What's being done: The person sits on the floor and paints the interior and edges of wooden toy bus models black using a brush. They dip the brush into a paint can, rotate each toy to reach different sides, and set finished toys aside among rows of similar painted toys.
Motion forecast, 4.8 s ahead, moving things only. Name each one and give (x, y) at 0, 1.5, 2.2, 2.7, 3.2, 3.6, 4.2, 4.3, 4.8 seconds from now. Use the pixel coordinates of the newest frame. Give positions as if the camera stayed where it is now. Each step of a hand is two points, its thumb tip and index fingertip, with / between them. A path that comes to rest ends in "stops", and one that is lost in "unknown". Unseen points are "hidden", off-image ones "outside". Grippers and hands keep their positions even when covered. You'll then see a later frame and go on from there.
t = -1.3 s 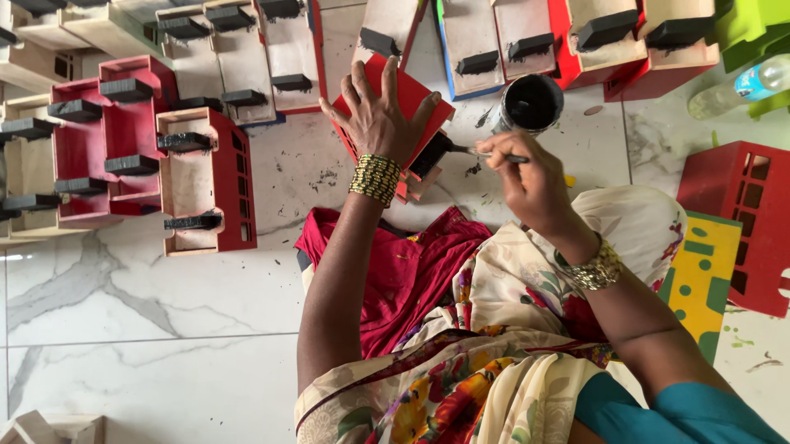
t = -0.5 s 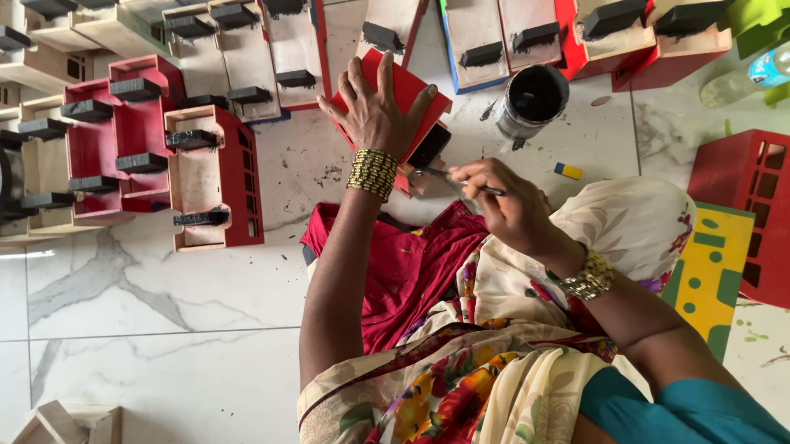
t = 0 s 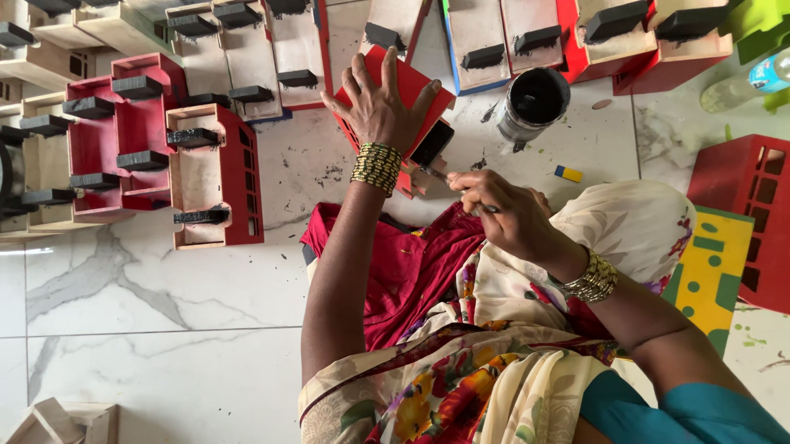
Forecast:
thin paintbrush: (454, 184) (496, 155) (491, 148) (488, 160) (479, 178) (430, 185) (429, 171) stops
left hand: (437, 88)/(390, 48) (411, 83)/(361, 51) (404, 82)/(354, 52) (412, 78)/(362, 46) (428, 78)/(381, 43) (437, 62)/(389, 29) stops
right hand: (477, 201)/(473, 203) (498, 161)/(508, 161) (496, 160)/(506, 161) (497, 169)/(503, 173) (496, 186)/(493, 196) (452, 235)/(460, 237) (441, 221)/(455, 218) stops

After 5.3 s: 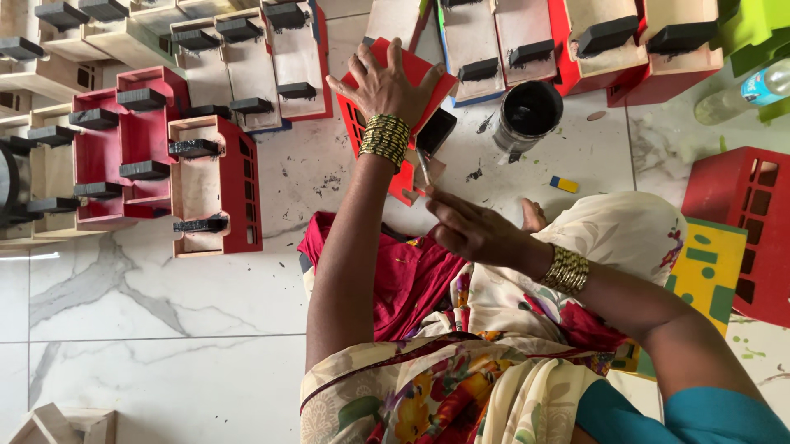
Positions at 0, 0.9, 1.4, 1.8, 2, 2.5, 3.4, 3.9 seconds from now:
thin paintbrush: (427, 180) (426, 187) (428, 181) (422, 180) (421, 178) (422, 178) (441, 183) (458, 192)
right hand: (439, 228)/(454, 232) (444, 241)/(451, 240) (444, 233)/(456, 236) (435, 231)/(436, 225) (436, 226)/(439, 225) (440, 220)/(445, 224) (460, 229)/(471, 230) (477, 230)/(483, 237)

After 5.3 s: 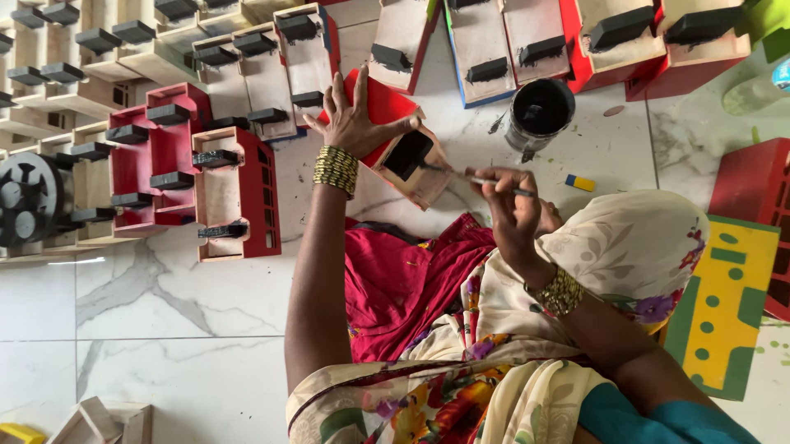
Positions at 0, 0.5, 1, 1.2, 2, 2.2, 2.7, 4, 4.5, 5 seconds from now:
red wooden toy bus: (386, 141) (386, 142) (380, 147) (407, 138) (441, 145) (441, 145) (441, 154) (390, 125) (398, 130) (383, 133)
thin paintbrush: (476, 180) (486, 183) (526, 172) (536, 171) (569, 147) (582, 131) (567, 139) (579, 135) (611, 111) (580, 109)
left hand: (413, 133)/(360, 68) (383, 119)/(323, 81) (325, 140)/(283, 170) (363, 177)/(364, 191) (402, 214)/(374, 224) (386, 163)/(375, 151) (445, 114)/(437, 97) (399, 95)/(372, 51) (406, 100)/(401, 54) (388, 95)/(377, 47)
right hand: (489, 186)/(501, 185) (503, 191)/(516, 192) (549, 177)/(567, 177) (558, 177)/(576, 176) (589, 150)/(605, 151) (601, 135)/(618, 138) (584, 141)/(600, 142) (596, 136)/(613, 138) (625, 112)/(644, 113) (591, 103)/(600, 104)

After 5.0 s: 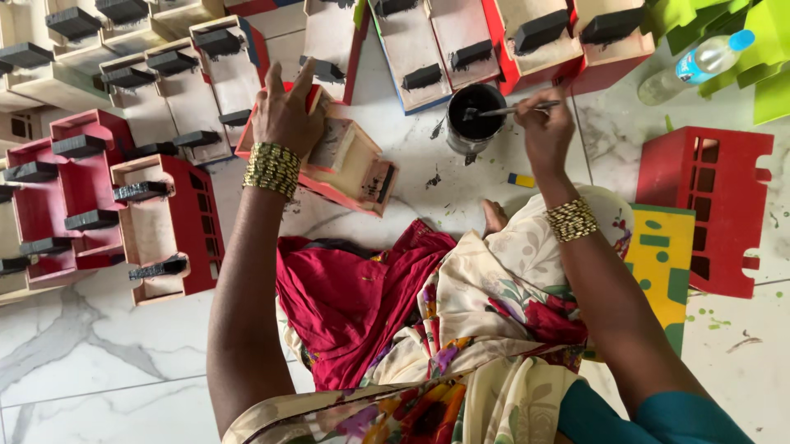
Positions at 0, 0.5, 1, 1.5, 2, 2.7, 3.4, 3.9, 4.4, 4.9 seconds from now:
red wooden toy bus: (323, 148) (329, 146) (330, 145) (326, 141) (334, 143) (337, 147) (344, 146) stops
thin paintbrush: (513, 110) (485, 115) (493, 104) (524, 102) (505, 127) (422, 171) (402, 194) (399, 187) (399, 180) (392, 197)
left hand: (323, 108)/(306, 60) (354, 104)/(314, 71) (356, 99)/(298, 57) (322, 69)/(292, 41) (356, 74)/(323, 46) (377, 81)/(350, 60) (390, 91)/(356, 52) (402, 89)/(365, 50) (400, 92)/(365, 52) (393, 91)/(359, 51)
right hand: (522, 103)/(531, 104) (488, 110)/(484, 113) (491, 104)/(493, 103) (549, 101)/(562, 94) (532, 128)/(546, 124) (435, 170)/(436, 172) (412, 196)/(407, 196) (413, 190)/(406, 189) (412, 180)/(406, 181) (407, 196)/(401, 195)

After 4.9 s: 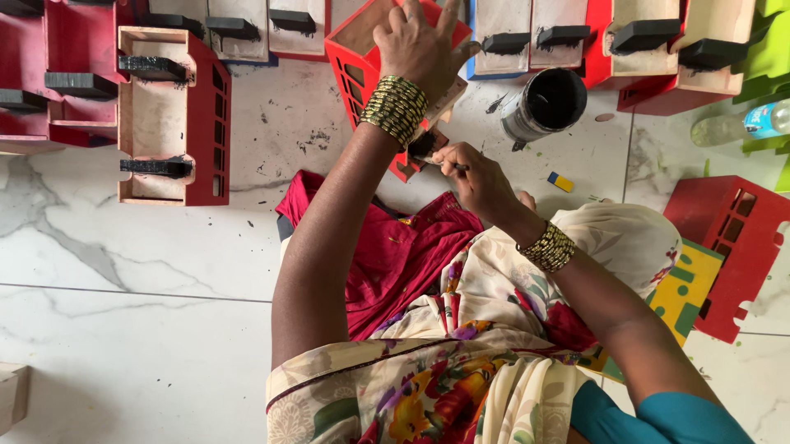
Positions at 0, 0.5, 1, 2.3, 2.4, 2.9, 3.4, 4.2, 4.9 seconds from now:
red wooden toy bus: (399, 90) (392, 92) (396, 91) (375, 85) stops
thin paintbrush: (439, 162) (457, 153) (446, 147) (571, 95) (558, 92) (569, 96) (592, 110) (618, 107) (466, 156)
left hand: (474, 47)/outside (464, 41)/outside (471, 46)/outside (410, 34)/outside (405, 37)/outside (416, 27)/outside (425, 20)/outside (431, 18)/outside (444, 22)/outside
right hand: (454, 165)/(451, 162) (476, 156)/(469, 157) (455, 150)/(454, 153) (576, 97)/(576, 96) (559, 96)/(561, 93) (576, 90)/(579, 95) (613, 106)/(625, 106) (630, 109)/(643, 107) (480, 159)/(480, 163)

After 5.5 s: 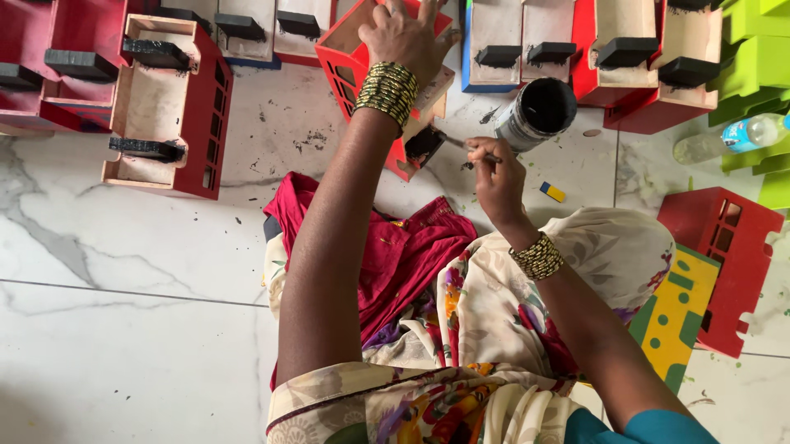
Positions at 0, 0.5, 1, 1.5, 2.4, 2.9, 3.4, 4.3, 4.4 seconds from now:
thin paintbrush: (467, 147) (451, 175) (456, 153) (440, 165) (460, 165) (456, 157) (431, 164) stops
right hand: (478, 156)/(476, 157) (463, 173)/(466, 178) (462, 159)/(465, 164) (445, 166)/(446, 167) (471, 171)/(470, 172) (465, 159)/(467, 163) (440, 168)/(438, 168) stops

